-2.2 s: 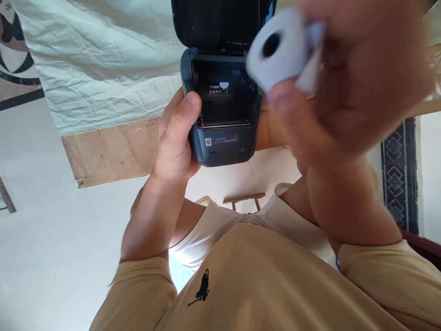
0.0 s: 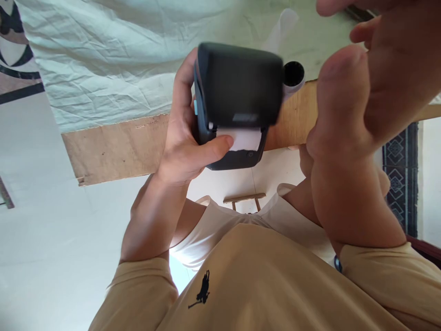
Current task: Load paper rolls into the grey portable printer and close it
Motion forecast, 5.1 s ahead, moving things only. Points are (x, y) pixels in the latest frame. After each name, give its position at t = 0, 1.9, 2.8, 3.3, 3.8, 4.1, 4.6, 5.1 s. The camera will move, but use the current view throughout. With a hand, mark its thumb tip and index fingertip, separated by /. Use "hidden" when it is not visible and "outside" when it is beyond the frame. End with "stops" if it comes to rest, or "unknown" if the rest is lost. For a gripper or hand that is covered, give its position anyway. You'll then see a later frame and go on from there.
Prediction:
smartphone: hidden (360, 35) (345, 42) stops
left hand: (229, 136)/(217, 62) (225, 120)/(224, 88) (231, 120)/(232, 82) (235, 119)/(229, 85) (237, 118)/(230, 84) (237, 119)/(231, 84) (237, 119)/(231, 79) (237, 119)/(231, 83)

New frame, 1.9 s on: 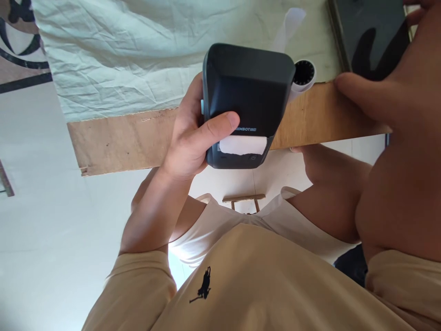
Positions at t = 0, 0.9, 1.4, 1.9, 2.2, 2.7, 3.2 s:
smartphone: (372, 35) (357, 41) stops
left hand: (233, 114)/(233, 82) (240, 114)/(242, 76) (244, 113)/(239, 78) (246, 112)/(240, 77) (245, 113)/(240, 77) (246, 113)/(241, 73) (245, 113)/(241, 77)
right hand: (342, 87)/(400, 4) (329, 93)/(379, 27) (327, 98)/(376, 28) (329, 98)/(381, 20) (334, 97)/(386, 20) (328, 96)/(381, 25) (328, 97)/(381, 25)

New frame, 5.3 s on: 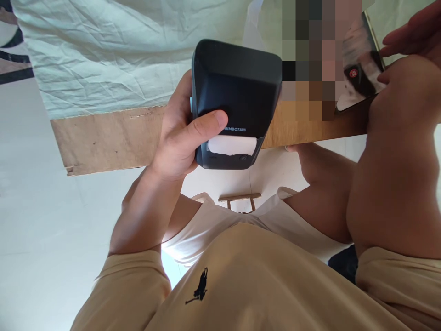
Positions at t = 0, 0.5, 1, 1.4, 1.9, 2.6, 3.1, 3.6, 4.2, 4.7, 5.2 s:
smartphone: (352, 55) (354, 55) (350, 53) (348, 53) (349, 52) (348, 52) (347, 53) (348, 54) (347, 53) (344, 45) (341, 42)
right hand: (381, 75)/(398, 39) (379, 80)/(392, 32) (368, 86)/(380, 42) (363, 83)/(375, 41) (355, 79)/(365, 40) (355, 75)/(367, 34) (366, 80)/(369, 25) (373, 75)/(374, 40) (371, 75)/(372, 28) (311, 100)/(360, 27) (322, 101)/(361, 14)

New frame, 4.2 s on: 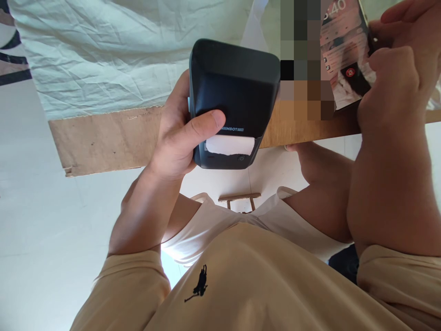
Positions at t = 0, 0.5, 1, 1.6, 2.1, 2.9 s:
grey portable printer: (232, 103) (231, 102) (231, 103) (232, 104) (229, 100) (227, 91)
smartphone: (343, 52) (340, 43) (338, 40) (358, 18) (367, 18) (367, 18)
left hand: (218, 121)/(223, 83) (217, 123)/(224, 82) (220, 118)/(223, 75) (220, 117)/(222, 80) (216, 115)/(220, 74) (174, 68)/(211, 89)
right hand: (369, 73)/(370, 26) (309, 99)/(357, 25) (321, 100)/(358, 13) (351, 76)/(392, 19) unknown

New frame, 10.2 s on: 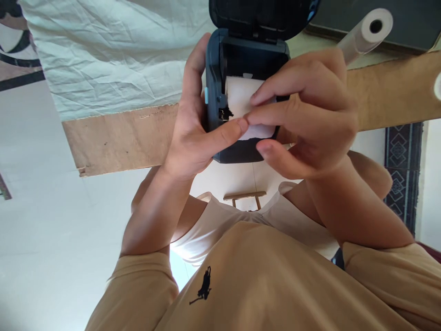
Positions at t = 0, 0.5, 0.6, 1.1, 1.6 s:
grey portable printer: (244, 92) (252, 89) (250, 92) stops
left hand: (243, 118)/(242, 38) (249, 132)/(239, 41) (246, 125)/(236, 46) (230, 121)/(233, 68) (242, 118)/(239, 70)

